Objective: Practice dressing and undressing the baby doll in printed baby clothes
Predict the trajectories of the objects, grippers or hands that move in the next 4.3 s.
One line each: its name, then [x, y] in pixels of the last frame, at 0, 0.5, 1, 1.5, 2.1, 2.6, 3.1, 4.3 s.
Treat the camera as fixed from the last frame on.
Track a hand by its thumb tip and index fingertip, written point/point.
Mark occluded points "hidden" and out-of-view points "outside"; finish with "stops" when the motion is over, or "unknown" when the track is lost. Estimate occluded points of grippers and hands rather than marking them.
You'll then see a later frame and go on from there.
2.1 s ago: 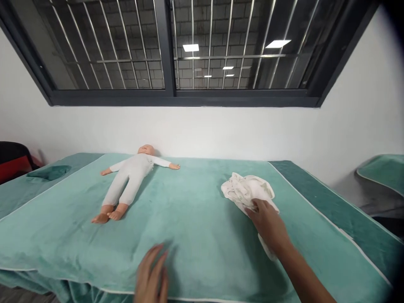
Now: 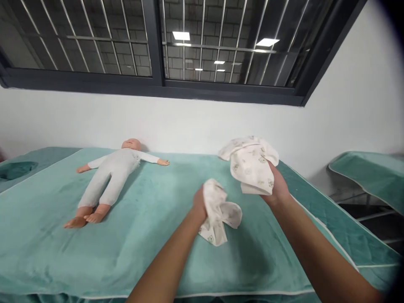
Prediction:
printed baby shirt: [251, 162] [184, 204] [185, 213] [185, 220] [177, 205] [178, 192] [176, 187] [182, 188]
printed baby pants: hidden [235, 218] [270, 225] [267, 218] stops
right hand: [258, 158]/[243, 157] [199, 218]/[200, 198] [260, 214]/[256, 206] [185, 195]/[186, 189] [184, 165]/[184, 160] [195, 159]/[191, 155] [212, 167]/[205, 166] [195, 174]/[193, 168]

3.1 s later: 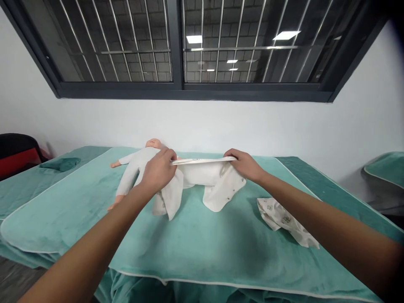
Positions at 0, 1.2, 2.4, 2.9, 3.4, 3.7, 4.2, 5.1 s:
left hand: [175, 162]/[176, 162] [189, 169]/[187, 165] [224, 188]/[225, 190] [222, 187]/[221, 191] [224, 192]/[228, 189] [226, 191]/[228, 190] [234, 197]/[233, 204] [229, 194]/[230, 201]
right hand: [234, 162]/[226, 161] [213, 170]/[210, 164] [247, 167]/[246, 163] [254, 173]/[255, 170] [228, 176]/[230, 172] [226, 167]/[226, 172] [230, 167]/[229, 166] [218, 176]/[218, 169]

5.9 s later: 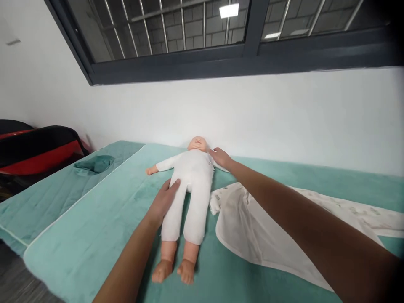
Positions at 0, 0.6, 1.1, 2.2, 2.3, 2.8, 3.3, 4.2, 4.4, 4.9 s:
baby doll: [193, 175] [246, 198] [337, 234] [342, 218] [342, 218] [331, 215] [335, 215] [331, 215] [357, 223] [329, 220]
printed baby shirt: [262, 231] [262, 231] [262, 231] [260, 225] [261, 225] [264, 228] [267, 230] [268, 231] [266, 228] [268, 226]
left hand: [180, 181]/[182, 181] [239, 210]/[233, 191] [330, 244]/[303, 216] [240, 195]/[239, 194] [239, 195]/[238, 193] [242, 196]/[241, 195] [244, 195]/[242, 196] [255, 198]/[251, 193] [248, 195]/[242, 189] [250, 199]/[246, 188]
right hand: [208, 150]/[213, 150] [239, 153]/[238, 153] unknown

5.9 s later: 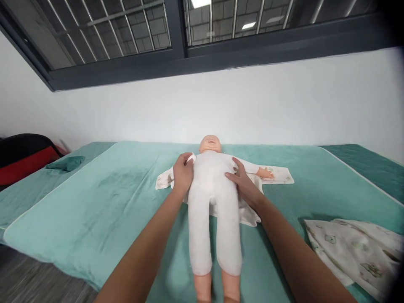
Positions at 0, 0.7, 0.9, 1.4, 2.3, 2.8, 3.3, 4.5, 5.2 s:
baby doll: [213, 181] [213, 185] [213, 186] [211, 185] [215, 187] [216, 186] [215, 190] [212, 186] [210, 190]
printed baby shirt: [189, 181] [199, 178] [198, 178] [198, 180] [203, 186] [222, 189] [246, 193] [244, 185] [217, 188]
left hand: [191, 160]/[193, 155] [176, 183]/[179, 170] [166, 180]/[162, 170] [182, 199]/[185, 187] [180, 211]/[186, 200] [217, 167]/[219, 161] [248, 167]/[248, 156] [242, 161]/[245, 158] [208, 161]/[204, 161]
right hand: [226, 171]/[234, 158] [225, 170]/[234, 159] [225, 171]/[236, 159] [224, 171]/[235, 159] [257, 165]/[256, 162] unknown

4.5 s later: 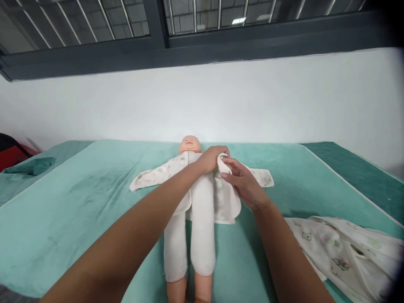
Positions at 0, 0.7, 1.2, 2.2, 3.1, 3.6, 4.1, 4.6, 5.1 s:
baby doll: [196, 189] [192, 194] [192, 194] [196, 182] [131, 231] stops
printed baby shirt: [222, 192] [193, 197] [196, 190] [196, 176] hidden hidden hidden hidden hidden
printed baby pants: [344, 252] [344, 252] [344, 252] [344, 252] [306, 266] outside outside outside hidden
left hand: [225, 162]/[229, 160] [190, 164]/[187, 164] [187, 163]/[186, 167] [177, 171]/[179, 168] [176, 253]/[182, 238] [127, 292]/[145, 270] [106, 288]/[118, 244] [64, 296]/[84, 278] unknown
right hand: [222, 174]/[220, 163] [208, 187]/[201, 187] [223, 175]/[217, 174] [217, 172]/[214, 176] [305, 251]/[295, 244] outside/[141, 251] [200, 236]/[190, 221] [178, 261]/[186, 183] unknown

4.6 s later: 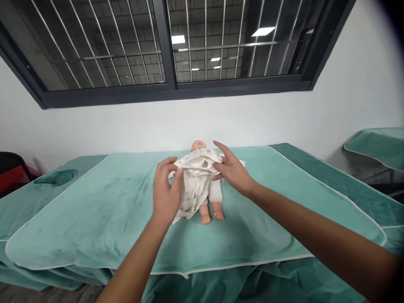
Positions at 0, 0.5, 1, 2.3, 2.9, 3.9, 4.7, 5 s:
baby doll: [208, 189] [208, 189] [208, 189] [208, 189] [208, 189] [206, 167] [205, 162] [205, 162]
printed baby pants: [194, 178] [179, 175] [190, 169] [192, 188] [203, 208] [212, 202] [206, 171] [209, 168]
left hand: [184, 171]/[184, 172] [167, 130]/[166, 134] [184, 133]/[184, 136] [190, 164]/[193, 159] [207, 189]/[209, 186] [217, 183]/[214, 183] [202, 161]/[201, 164] [205, 159]/[204, 164]
right hand: [213, 166]/[210, 146] [202, 157]/[202, 159] [194, 136]/[195, 144] [201, 173]/[193, 172] [216, 189]/[208, 184] [222, 191]/[221, 187] [203, 169]/[205, 171] [204, 168]/[204, 170]

